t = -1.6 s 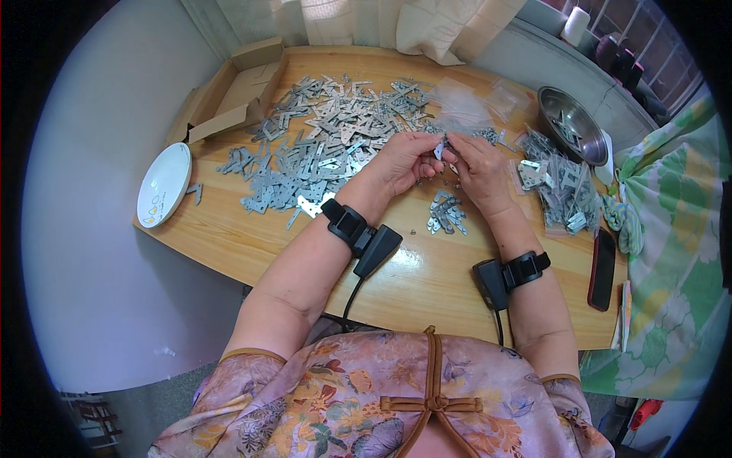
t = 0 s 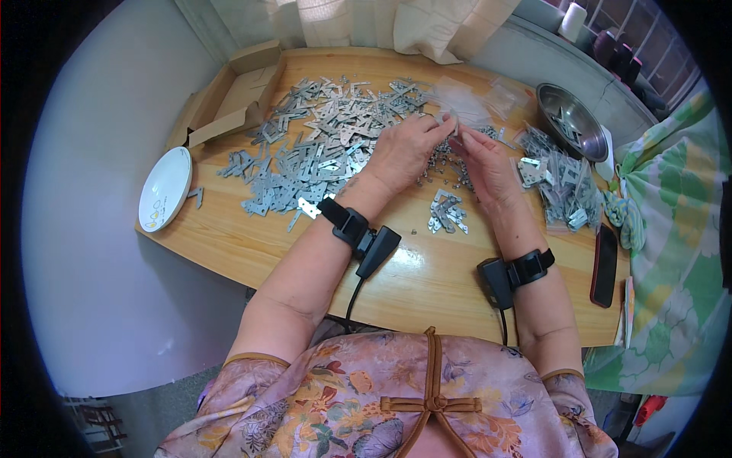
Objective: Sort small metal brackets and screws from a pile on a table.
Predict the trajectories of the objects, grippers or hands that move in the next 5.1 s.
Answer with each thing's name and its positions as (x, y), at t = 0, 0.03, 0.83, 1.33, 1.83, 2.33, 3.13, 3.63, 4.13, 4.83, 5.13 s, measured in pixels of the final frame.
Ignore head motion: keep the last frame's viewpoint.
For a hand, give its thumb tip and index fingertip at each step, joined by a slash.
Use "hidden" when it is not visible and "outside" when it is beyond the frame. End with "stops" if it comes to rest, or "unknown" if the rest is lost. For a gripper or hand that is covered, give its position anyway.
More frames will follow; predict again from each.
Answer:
L-shaped metal bracket: (454, 127) (455, 127) (448, 141) (449, 141) (451, 149) (448, 146) (443, 139) (444, 141) (446, 142) (449, 140) (450, 135)
left hand: (433, 141)/(454, 122) (433, 140)/(454, 122) (443, 145)/(448, 134) (435, 139)/(434, 134) (435, 141)/(437, 135) (442, 136)/(442, 142) (433, 127)/(436, 129) (432, 126)/(434, 128) (436, 130)/(439, 133) (440, 133)/(442, 131) (442, 135)/(446, 131)
right hand: (466, 136)/(454, 122) (465, 136)/(454, 123) (456, 146)/(451, 136) (461, 145)/(452, 128) (458, 138)/(451, 135) (454, 143)/(453, 131) (449, 161)/(453, 157) (456, 143)/(454, 143) (456, 144)/(456, 139) stops

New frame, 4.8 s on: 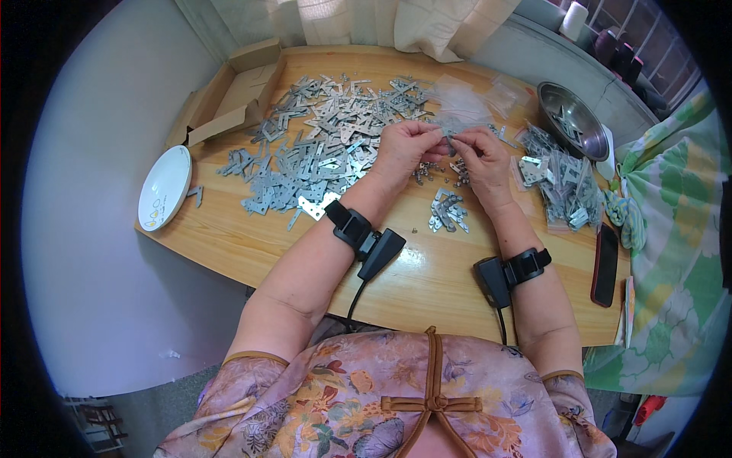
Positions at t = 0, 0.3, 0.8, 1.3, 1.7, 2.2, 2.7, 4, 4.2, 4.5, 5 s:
L-shaped metal bracket: (448, 139) (449, 133) (452, 131) (451, 132) (452, 134) (453, 134) (452, 140) (451, 155) (449, 153) stops
left hand: (440, 132)/(442, 129) (441, 134)/(445, 130) (441, 134)/(446, 129) (443, 135)/(446, 130) (443, 135)/(448, 130) (446, 138)/(455, 132) (450, 150)/(447, 144) (449, 146)/(458, 151) (447, 144)/(456, 149) stops
right hand: (456, 143)/(458, 139) (457, 142)/(460, 139) (458, 143)/(460, 141) (459, 142)/(462, 139) (460, 139)/(457, 132) (466, 135)/(464, 126) (465, 140)/(467, 122) (458, 141)/(458, 136) (458, 141)/(457, 135) (457, 143)/(457, 138) (456, 144)/(454, 142)

